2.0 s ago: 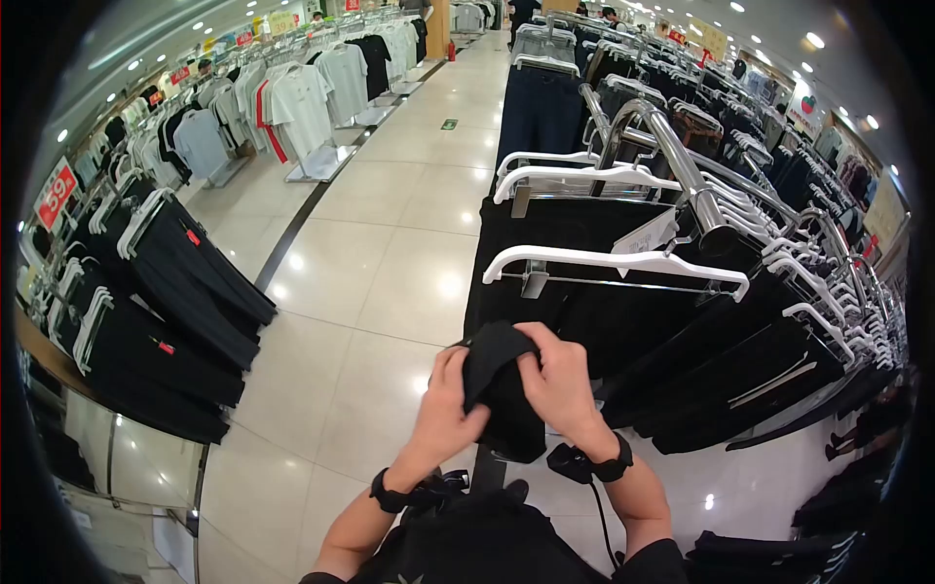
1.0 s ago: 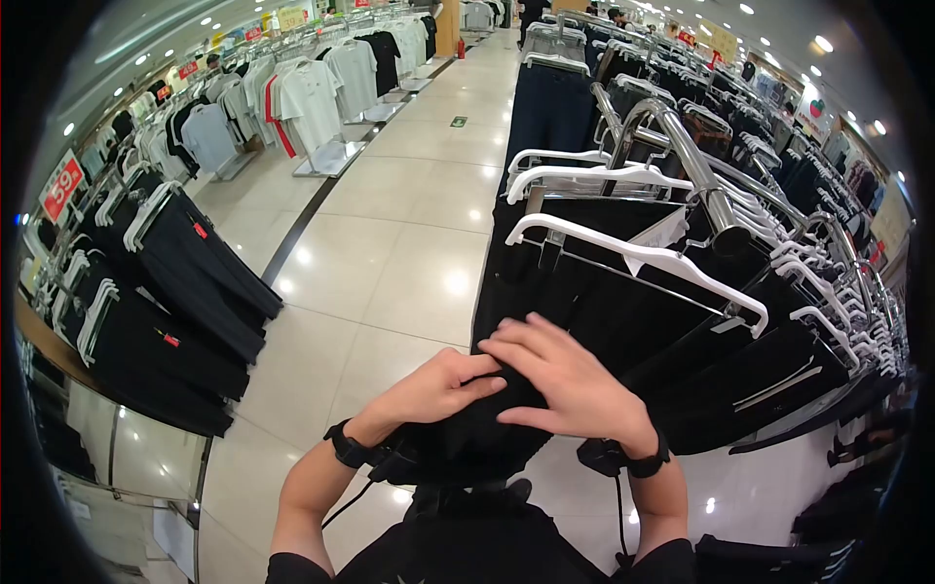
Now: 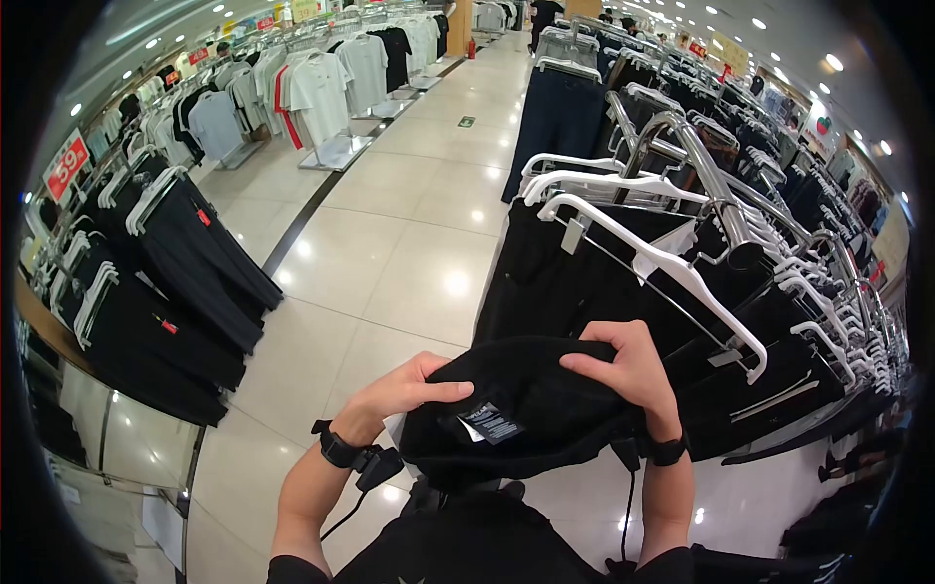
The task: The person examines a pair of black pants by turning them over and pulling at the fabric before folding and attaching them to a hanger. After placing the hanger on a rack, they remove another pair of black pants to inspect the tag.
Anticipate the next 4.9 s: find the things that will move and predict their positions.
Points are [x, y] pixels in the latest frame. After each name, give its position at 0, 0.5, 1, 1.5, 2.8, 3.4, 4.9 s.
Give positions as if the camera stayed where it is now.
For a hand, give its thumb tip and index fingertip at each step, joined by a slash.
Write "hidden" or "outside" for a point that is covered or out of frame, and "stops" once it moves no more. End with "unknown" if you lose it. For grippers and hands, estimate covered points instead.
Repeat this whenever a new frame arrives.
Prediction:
black pants: [519, 409] [507, 427] [495, 430] [482, 436] [485, 452] [492, 427] [501, 423]
left hand: [467, 390]/[476, 394] [490, 431]/[498, 414] [490, 460]/[493, 436] [481, 454]/[477, 440] [470, 464]/[469, 449] [398, 378]/[432, 392] [411, 360]/[422, 367]
right hand: [565, 360]/[579, 352] [526, 434]/[535, 423] [509, 402]/[520, 400] [495, 401]/[505, 400] [535, 426]/[537, 414] [601, 375]/[588, 361] [587, 421]/[569, 399]

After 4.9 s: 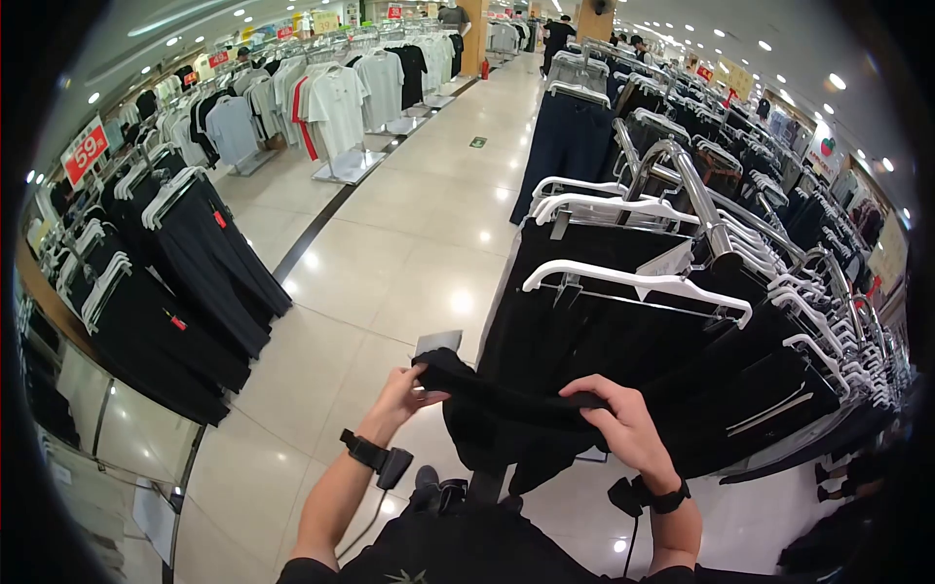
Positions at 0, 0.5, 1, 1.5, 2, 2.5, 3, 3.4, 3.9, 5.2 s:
black pants: [508, 419] [510, 444] [521, 408] [521, 427] [507, 475] [491, 492] [491, 495] [497, 499] [530, 455] [529, 425]
left hand: [425, 361]/[434, 369] [452, 377]/[450, 351] [416, 335]/[427, 304] [412, 393]/[430, 347] [380, 484]/[394, 472] [379, 494]/[386, 487] [381, 500]/[387, 492] [390, 519]/[402, 495] [431, 401]/[433, 389] [534, 352]/[552, 342]
right hand: [588, 412]/[572, 392] [587, 413]/[571, 394] [636, 392]/[630, 386] [626, 461]/[632, 453] [587, 537]/[585, 515] [577, 554]/[559, 543] [577, 555]/[557, 547] [570, 571]/[564, 554] [625, 467]/[628, 458] [576, 384]/[576, 356]

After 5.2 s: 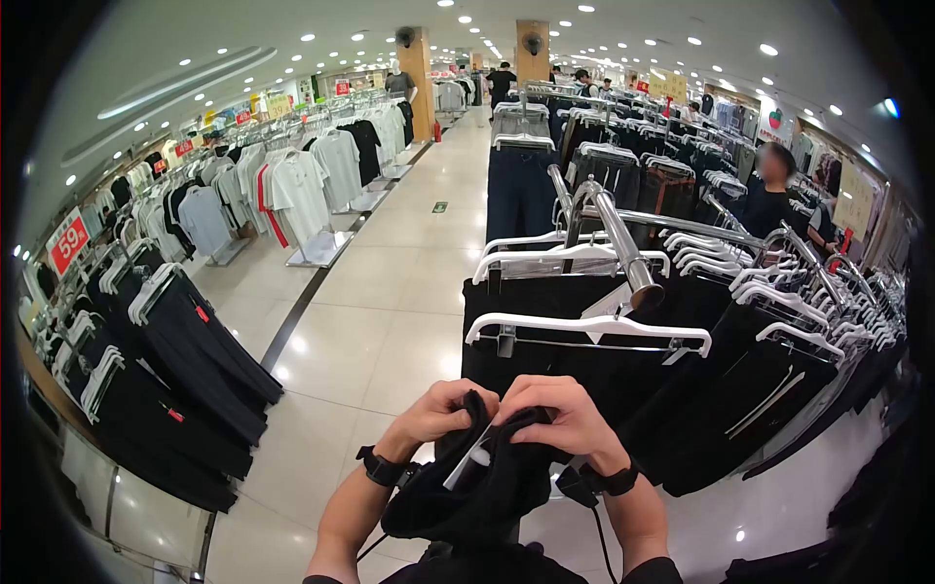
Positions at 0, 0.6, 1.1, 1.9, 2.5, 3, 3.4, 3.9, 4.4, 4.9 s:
black pants: [475, 482] [496, 473] [525, 442] [526, 444] [537, 454] [531, 457] [534, 450] [550, 440] [574, 438] [619, 415]
left hand: [470, 419]/[492, 405] [514, 424]/[529, 399] [508, 401]/[502, 387] [529, 416]/[502, 403] [522, 423]/[515, 407] [528, 435]/[510, 422] [507, 444]/[480, 413] [504, 471]/[499, 452] [483, 481]/[482, 472] [460, 495]/[461, 490]
right hand: [509, 441]/[501, 418] [510, 435]/[514, 369] [561, 412]/[552, 389] [523, 421]/[543, 384] [513, 434]/[538, 383] [496, 424]/[545, 401] [505, 405]/[550, 380] [504, 400]/[561, 373] [521, 395]/[567, 357] [598, 329]/[643, 292]

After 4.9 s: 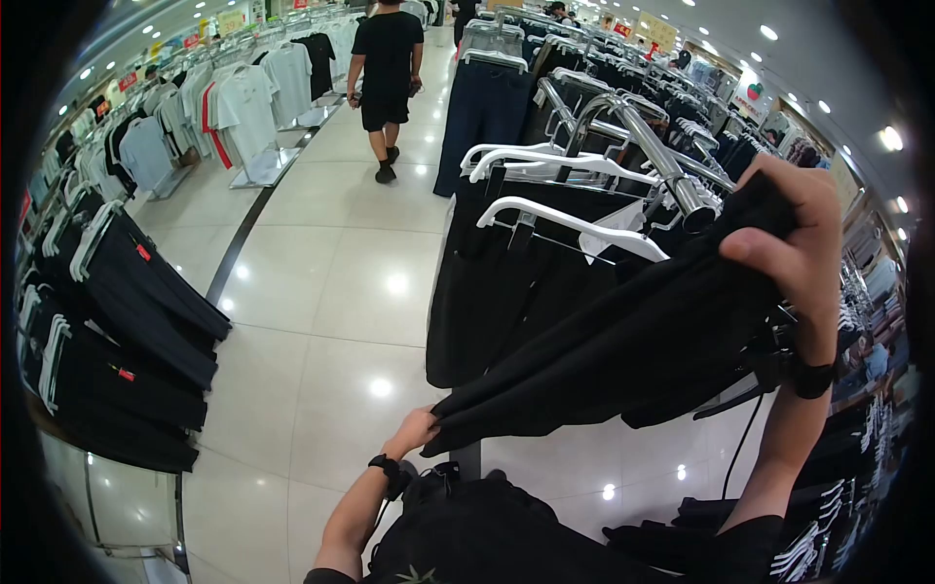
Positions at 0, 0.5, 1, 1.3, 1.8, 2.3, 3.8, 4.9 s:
black pants: [636, 343] [673, 342] [667, 346] [657, 334] [683, 326] [721, 348] [742, 378] [659, 381]
left hand: [437, 429]/[437, 424] [423, 429]/[416, 426] [395, 447]/[389, 442] [437, 428]/[432, 417] [496, 462]/[499, 427] [481, 437]/[485, 416] [460, 441]/[454, 441] [334, 399]/[332, 393]
right hand: [712, 241]/[751, 210] [828, 197]/[823, 142] [824, 190]/[816, 124] [801, 171]/[797, 101] [811, 169]/[809, 111] unknown

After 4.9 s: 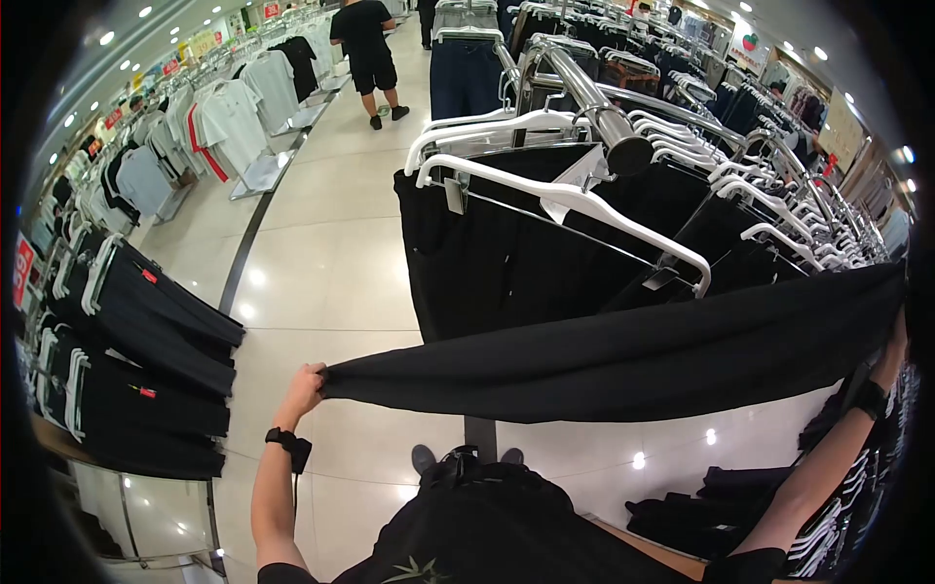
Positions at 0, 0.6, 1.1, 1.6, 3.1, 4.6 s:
black pants: [628, 358] [545, 381] [482, 384] [460, 363] [388, 369] [500, 364]
left hand: [323, 391]/[321, 385] [218, 338]/[208, 322] [212, 312]/[219, 283] [203, 262]/[200, 251] [397, 320]/[376, 277] [413, 359]/[400, 348]
right hand: [907, 278]/[899, 288] [846, 364]/[837, 362] [775, 412]/[769, 406] [735, 413]/[721, 413] [396, 325]/[412, 310] [592, 337]/[589, 326]

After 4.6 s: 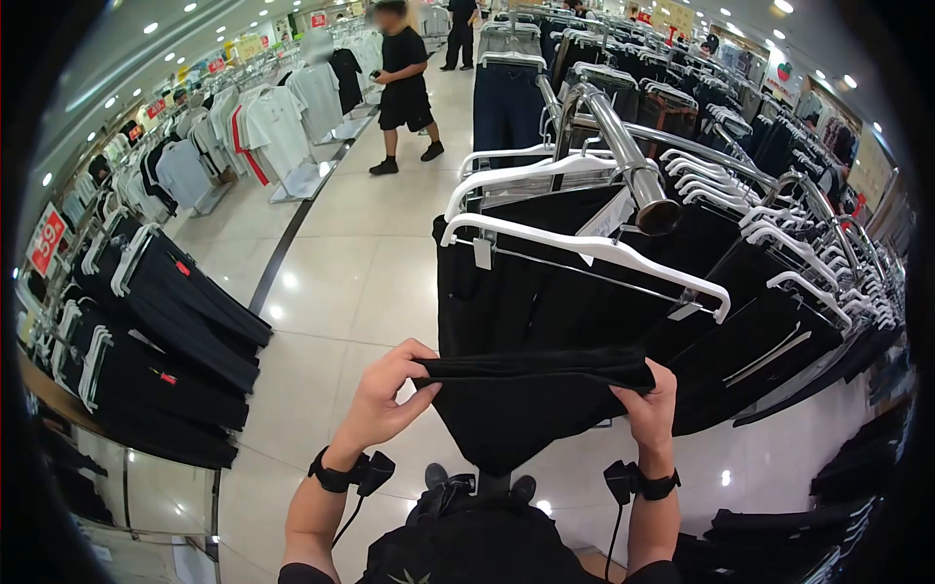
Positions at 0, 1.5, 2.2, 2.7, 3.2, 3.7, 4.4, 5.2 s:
black pants: [519, 401] [528, 386] [536, 369] [507, 351] [513, 366] [531, 374] [516, 384] [458, 536]
left hand: [438, 389]/[427, 378] [409, 350]/[403, 342] [420, 329]/[414, 321] [384, 289]/[374, 245] [376, 290]/[363, 262] [395, 300]/[387, 271] [372, 303]/[367, 280] [289, 533]/[319, 530]
right hand: [609, 382]/[608, 372] [597, 372]/[617, 370] [610, 367]/[634, 363] [620, 329]/[647, 326] [634, 326]/[682, 325] [659, 335]/[701, 334] [651, 350]/[682, 350] [648, 572]/[642, 564]

